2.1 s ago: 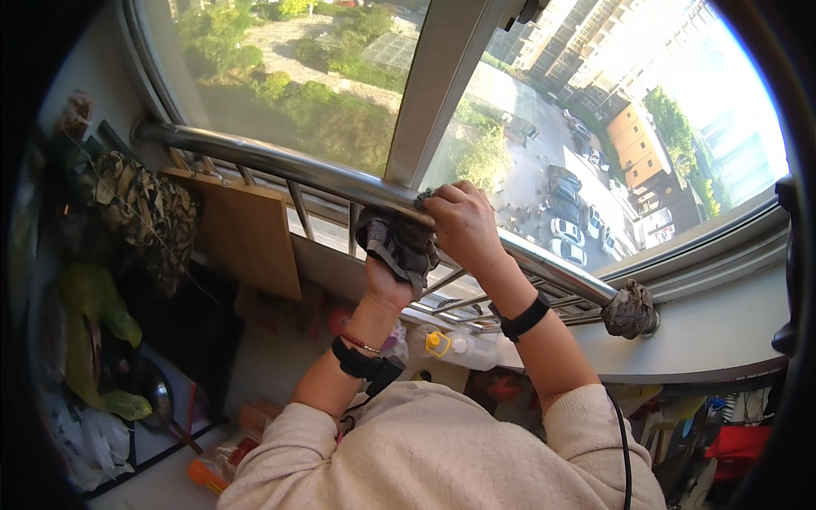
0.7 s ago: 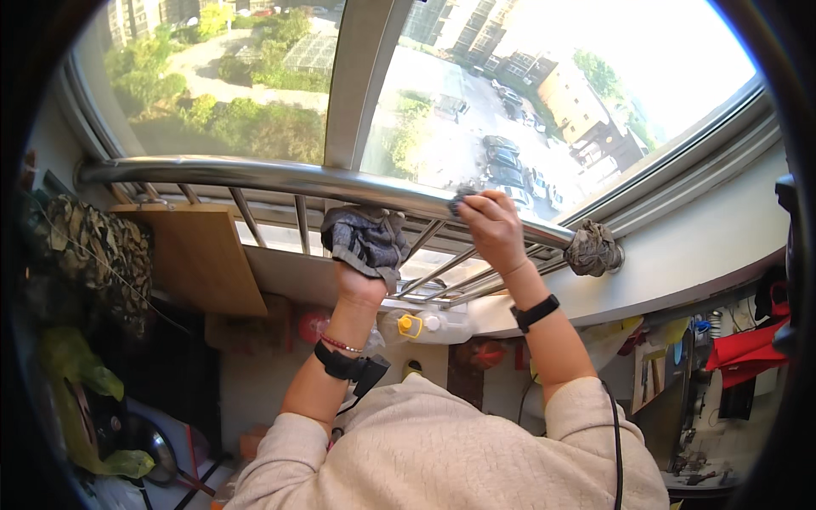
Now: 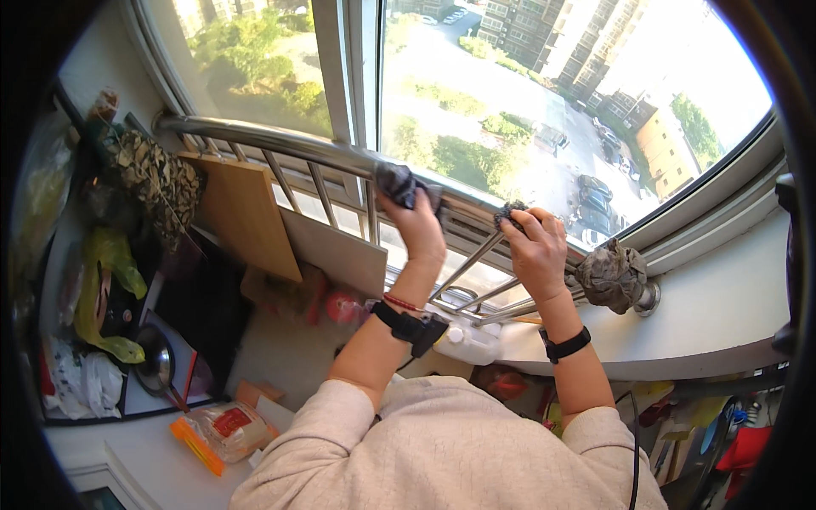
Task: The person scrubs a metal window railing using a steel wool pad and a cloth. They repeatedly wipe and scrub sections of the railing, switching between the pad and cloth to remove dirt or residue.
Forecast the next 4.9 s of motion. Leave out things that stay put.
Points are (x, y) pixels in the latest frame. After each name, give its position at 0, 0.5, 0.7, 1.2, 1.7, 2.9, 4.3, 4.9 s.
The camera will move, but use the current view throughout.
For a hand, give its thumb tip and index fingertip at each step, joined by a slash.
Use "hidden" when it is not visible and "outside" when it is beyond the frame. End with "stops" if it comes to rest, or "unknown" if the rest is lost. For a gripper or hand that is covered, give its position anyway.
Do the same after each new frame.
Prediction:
dark gray striped cloth: (405, 187) (401, 169) (347, 155) (300, 140) (402, 192) (490, 246) (475, 236) (458, 229)
steel wool pad: (511, 214) (526, 218) (530, 221) (530, 221) (490, 200) (554, 233) (495, 202) (404, 163)
left hand: (416, 187)/(373, 183) (421, 162)/(361, 178) (375, 145)/(333, 176) (333, 134)/(279, 157) (418, 184)/(382, 180) (507, 244)/(496, 233) (446, 227)/(485, 205) (443, 224)/(487, 210)
right hand: (512, 233)/(504, 221) (526, 232)/(523, 218) (534, 236)/(532, 222) (529, 237)/(530, 223) (492, 215)/(489, 201) (557, 248)/(551, 235) (501, 208)/(493, 203) (415, 169)/(411, 169)

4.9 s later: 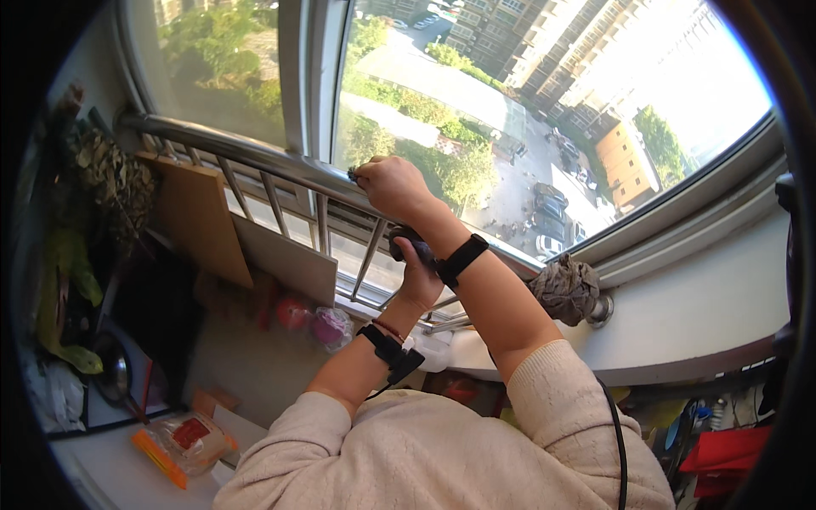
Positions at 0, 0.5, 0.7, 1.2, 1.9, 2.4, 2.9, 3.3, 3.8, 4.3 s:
dark gray striped cloth: (408, 242) (422, 251) stops
steel wool pad: (356, 175) (516, 251) (462, 222) (469, 228) (480, 238) (504, 246) (506, 246) (486, 238) (479, 232) (475, 240)
left hand: (392, 237)/(438, 223) (385, 242)/(426, 224) (386, 241)/(425, 222) (381, 237)/(422, 221) (374, 245)/(420, 221) (376, 242)/(421, 221) (379, 241)/(420, 222) (380, 239)/(424, 219) stops
right hand: (367, 182)/(363, 181) (517, 249)/(514, 249) (463, 226)/(464, 228) (389, 184)/(400, 201) (486, 260)/(476, 240) (510, 259)/(501, 245) (510, 257)/(503, 244) (495, 252)/(487, 239) (486, 253)/(477, 235) (481, 263)/(472, 249)

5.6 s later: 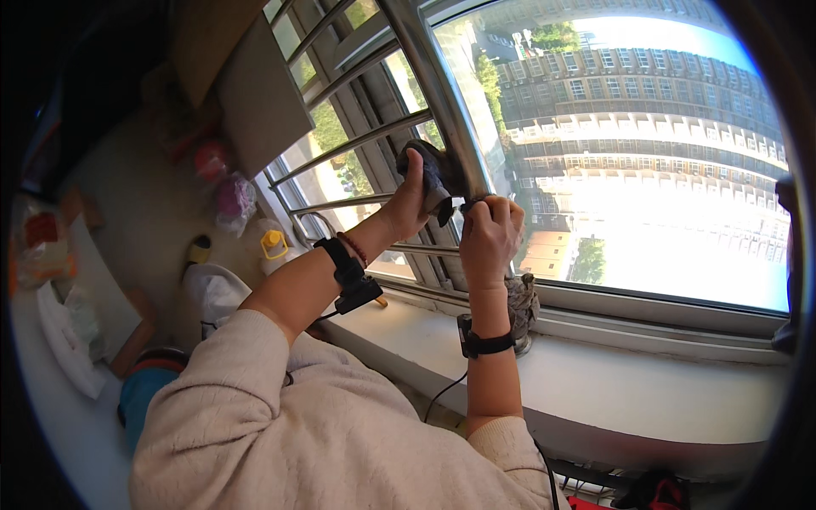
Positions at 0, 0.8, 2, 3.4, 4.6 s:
dark gray striped cloth: (432, 178) (421, 158) (450, 160) (485, 221) (475, 249)
steel wool pad: (471, 208) (462, 159) (495, 213) (552, 319) (544, 302)
crumpled gray-brown rag: (520, 306) (520, 306) (520, 306) (517, 305) (515, 276)
left hand: (405, 148)/(452, 168) (373, 122)/(436, 136) (477, 156)/(462, 151) (490, 249)/(483, 208) (476, 214)/(495, 235)
right hand: (473, 214)/(474, 215) (458, 166)/(461, 164) (494, 217)/(502, 218) (550, 315)/(555, 319) (571, 295)/(568, 280)

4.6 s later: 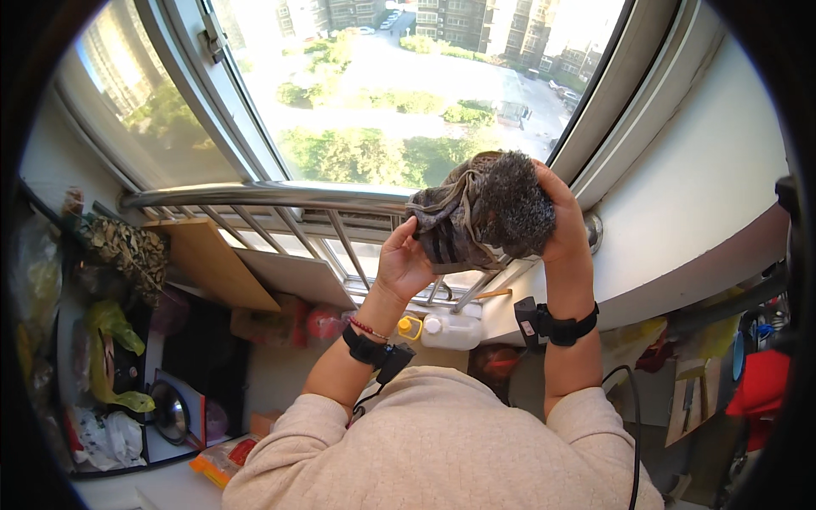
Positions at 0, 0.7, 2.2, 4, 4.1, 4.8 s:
dark gray striped cloth: (437, 229) (441, 200) (385, 246) (468, 239) (469, 240) (489, 257)
steel wool pad: (514, 204) (553, 149) (555, 236) (473, 202) (474, 204) (515, 208)
crumpled gray-brown rag: (479, 210) (500, 176) (518, 222) (387, 199) stops
left hand: (406, 215)/(440, 203) (426, 189)/(452, 184) (389, 251)/(406, 248) (468, 246)/(485, 241) (469, 246)/(486, 242) (483, 247)/(495, 242)
right hand: (531, 166)/(509, 162) (570, 110)/(531, 99) (538, 218)/(546, 207) (480, 215)/(477, 207) (478, 216)/(474, 207) (512, 217)/(513, 217)

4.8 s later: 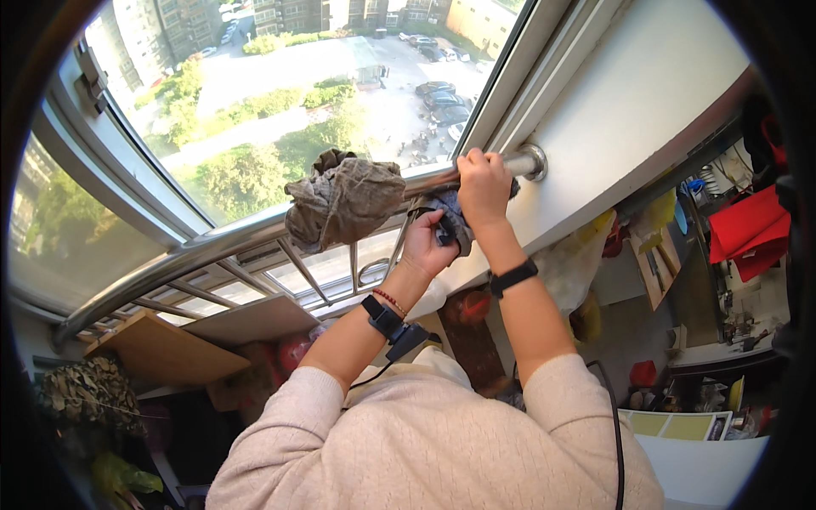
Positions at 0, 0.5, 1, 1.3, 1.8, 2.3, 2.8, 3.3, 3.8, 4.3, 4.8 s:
dark gray striped cloth: (450, 217) (428, 208) (430, 231) (435, 232) (427, 240) (410, 231) (403, 229) (400, 220) (418, 228) (428, 214) (432, 217)
steel wool pad: (462, 163) (422, 176) (437, 168) (442, 166) (416, 173) (426, 208) (423, 212) (424, 201) (455, 190) stops
left hand: (440, 210)/(450, 201) (437, 211)/(451, 201) (423, 223)/(436, 216) (422, 224)/(434, 217) (418, 226)/(431, 221) (396, 235)/(405, 228) (392, 233)/(402, 226) (394, 227)/(405, 218) (413, 229)/(424, 220) (440, 217)/(453, 210) (427, 219)/(443, 207)
right hand: (462, 172)/(461, 172) (433, 179)/(431, 171) (436, 175)/(434, 166) (433, 176)/(433, 166) (421, 182)/(408, 171) (422, 207)/(425, 206) (419, 205)/(422, 206) (419, 201)/(424, 203) (454, 187)/(459, 189) (452, 192)/(454, 192) (452, 193)/(452, 189)

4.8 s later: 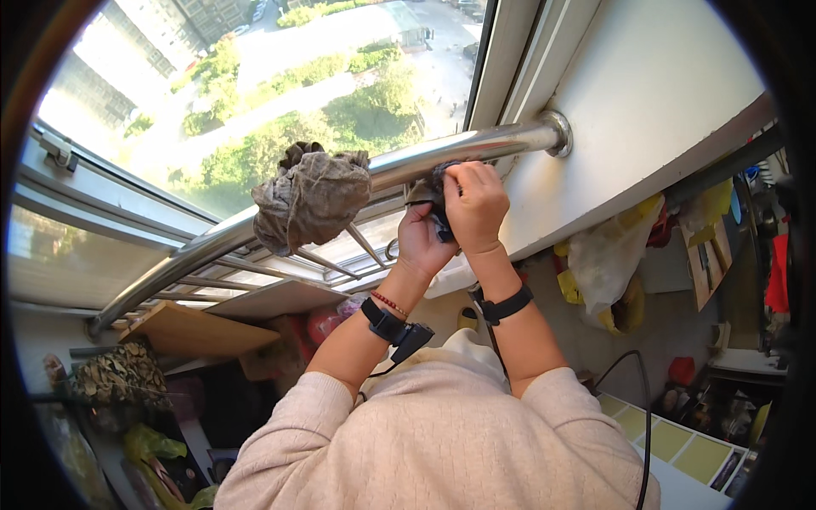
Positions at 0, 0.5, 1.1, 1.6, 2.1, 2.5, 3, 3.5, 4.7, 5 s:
dark gray striped cloth: (432, 201) (416, 192) (425, 187) (451, 201) (475, 194) (477, 195) (446, 140) (456, 135) (482, 199) (511, 204)
steel wool pad: (446, 175) (424, 179) (429, 169) (445, 150) (470, 144) (489, 140) (501, 133) (501, 141) hidden hidden
left hand: (428, 204)/(445, 190) (424, 197)/(441, 183) (432, 188)/(453, 173) (444, 186)/(467, 174) (451, 181)/(473, 166) (451, 177)/(468, 160) (440, 139)/(459, 128) (433, 139)/(466, 129) (458, 184)/(477, 171) (503, 190)/(521, 183)
right hand: (450, 176)/(448, 172) (433, 181)/(431, 180) (445, 158)/(447, 156) (451, 145)/(450, 144) (498, 133)/(493, 131) (500, 140)/(491, 130) (503, 138)/(497, 134) (508, 135)/(495, 128) (533, 141)/(528, 128) (528, 138)/(520, 129)

